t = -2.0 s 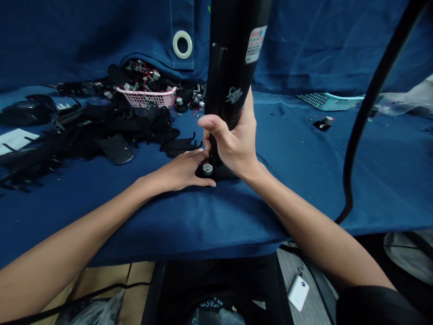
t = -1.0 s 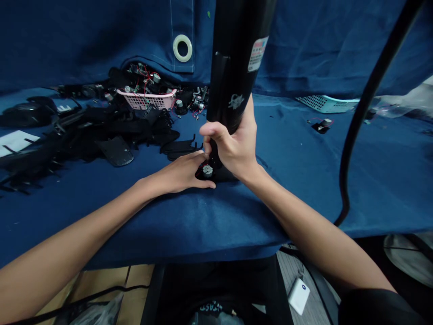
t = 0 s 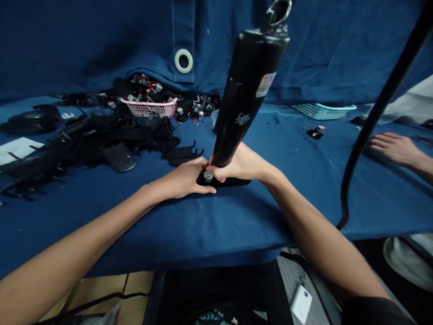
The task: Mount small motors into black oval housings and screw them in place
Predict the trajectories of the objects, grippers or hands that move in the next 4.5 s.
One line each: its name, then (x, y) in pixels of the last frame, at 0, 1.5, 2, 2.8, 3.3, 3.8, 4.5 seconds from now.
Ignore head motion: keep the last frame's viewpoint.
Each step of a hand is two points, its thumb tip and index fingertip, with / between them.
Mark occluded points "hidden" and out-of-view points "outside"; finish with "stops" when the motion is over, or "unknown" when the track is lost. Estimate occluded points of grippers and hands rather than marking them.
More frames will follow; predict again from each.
black electric screwdriver: (242, 101) (245, 145) (246, 146) (248, 148) stops
black oval housing with fitted motor: (225, 180) (232, 181) (229, 178) (226, 173) (216, 144) (212, 152) (263, 105)
left hand: (215, 191)/(215, 175) (212, 193)/(223, 164) (213, 192)/(221, 165) (213, 181)/(214, 170) (183, 137)/(189, 133) (200, 157)/(195, 144) (205, 162)/(191, 130)
right hand: (212, 172)/(214, 174) (238, 151)/(247, 162) (238, 150)/(254, 164) (242, 148)/(257, 163) (231, 150)/(230, 147) (223, 157)/(222, 160) (283, 99)/(282, 111)

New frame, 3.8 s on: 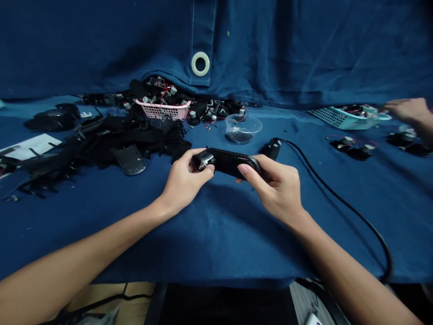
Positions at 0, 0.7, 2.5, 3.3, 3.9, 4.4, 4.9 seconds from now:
black oval housing with fitted motor: (228, 162) (295, 114) hidden hidden hidden hidden hidden
small motor with red wires: hidden hidden hidden hidden (376, 162) (327, 170) (223, 202)
black oval housing: hidden hidden (193, 160) (201, 168) (201, 169) (200, 170) (199, 173)
black pronged plastic shell: (190, 159) (190, 159) (190, 159) (197, 159) (199, 162) (201, 164) (198, 165)
left hand: (213, 167)/(208, 151) (220, 174)/(207, 137) (215, 177)/(223, 165) (208, 173)/(204, 154) unknown
right hand: (241, 170)/(239, 173) (323, 108)/(318, 122) (251, 92)/(252, 91) (341, 131)/(364, 128) (384, 150)/(400, 156) (339, 160)/(355, 154) (244, 184)/(245, 169)

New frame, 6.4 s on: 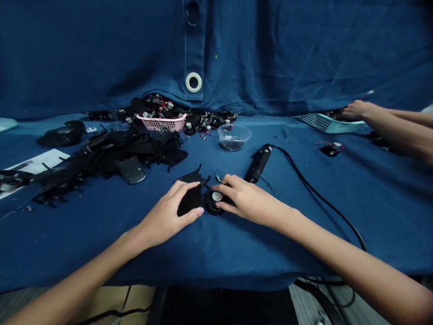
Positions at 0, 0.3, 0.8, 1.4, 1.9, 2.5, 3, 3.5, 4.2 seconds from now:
small motor with red wires: (216, 200) (221, 201) (226, 202) stops
black oval housing: (191, 200) (195, 206) (206, 203) stops
left hand: (201, 209)/(200, 185) (198, 215)/(202, 187) (207, 216)/(212, 204) (210, 222)/(215, 208) stops
right hand: (218, 206)/(212, 192) (221, 208)/(220, 199) (226, 211)/(225, 199) stops

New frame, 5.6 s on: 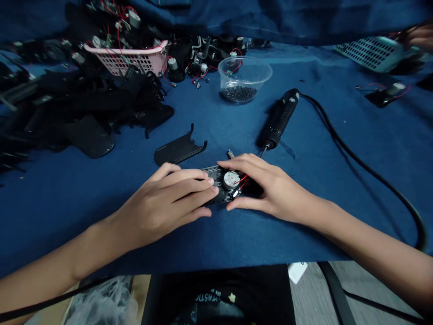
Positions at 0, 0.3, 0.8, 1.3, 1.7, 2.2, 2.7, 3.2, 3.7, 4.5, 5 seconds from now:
left hand: (205, 209)/(217, 192) (194, 198)/(219, 194) (192, 197)/(221, 196) (191, 199)/(221, 196) (191, 199)/(222, 197) (188, 198)/(219, 197) (190, 197)/(219, 196) (198, 207)/(223, 199) (202, 211)/(225, 202) stops
right hand: (230, 213)/(218, 165) (227, 213)/(219, 166) (233, 211)/(218, 166) (230, 212)/(218, 170) (231, 210)/(220, 167) (227, 193)/(226, 180) (229, 214)/(217, 169) (228, 213)/(216, 171) (229, 213)/(220, 172) (228, 195)/(229, 179) (231, 210)/(224, 172)

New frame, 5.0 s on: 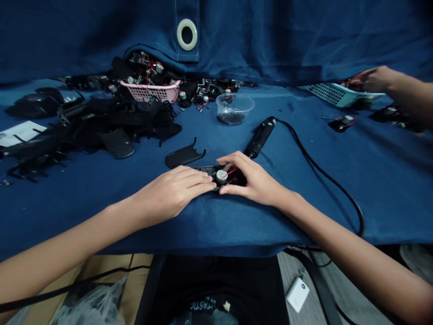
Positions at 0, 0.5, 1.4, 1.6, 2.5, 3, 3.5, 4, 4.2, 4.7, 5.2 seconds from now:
left hand: (200, 192)/(216, 187) (198, 191)/(215, 183) (198, 188)/(215, 184) (197, 188)/(214, 184) (193, 189)/(214, 184) (192, 189)/(213, 185) (194, 189)/(214, 183) (195, 190)/(214, 184) (194, 190)/(213, 186) (191, 190)/(213, 187) (189, 190)/(213, 186)
right hand: (221, 192)/(217, 168) (219, 197)/(215, 169) (220, 197)/(213, 166) (220, 195)/(215, 169) (220, 197)/(213, 167) (222, 196)/(210, 165) (222, 197)/(210, 164) (220, 194)/(213, 168) (220, 194)/(213, 168) (223, 181)/(221, 175) (223, 182)/(218, 173)

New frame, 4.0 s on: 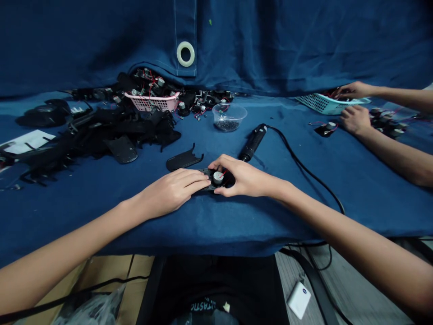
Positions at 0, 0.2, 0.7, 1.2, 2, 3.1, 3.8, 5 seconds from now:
black electric screwdriver: (253, 143) (253, 143) (253, 143) (253, 143) (253, 143) (273, 123) (275, 122) (269, 122)
left hand: (194, 190)/(211, 184) (194, 189)/(210, 185) (191, 190)/(210, 186) (189, 189)/(211, 186) (191, 190)/(210, 185) (223, 122)/(222, 122) (227, 117)/(228, 119) (229, 126)/(234, 119)
right hand: (217, 192)/(210, 170) (217, 193)/(210, 170) (219, 181)/(217, 176) (219, 182)/(215, 174) (220, 183)/(214, 159) (271, 117)/(268, 126) (272, 116)/(269, 126) (270, 110)/(263, 124)

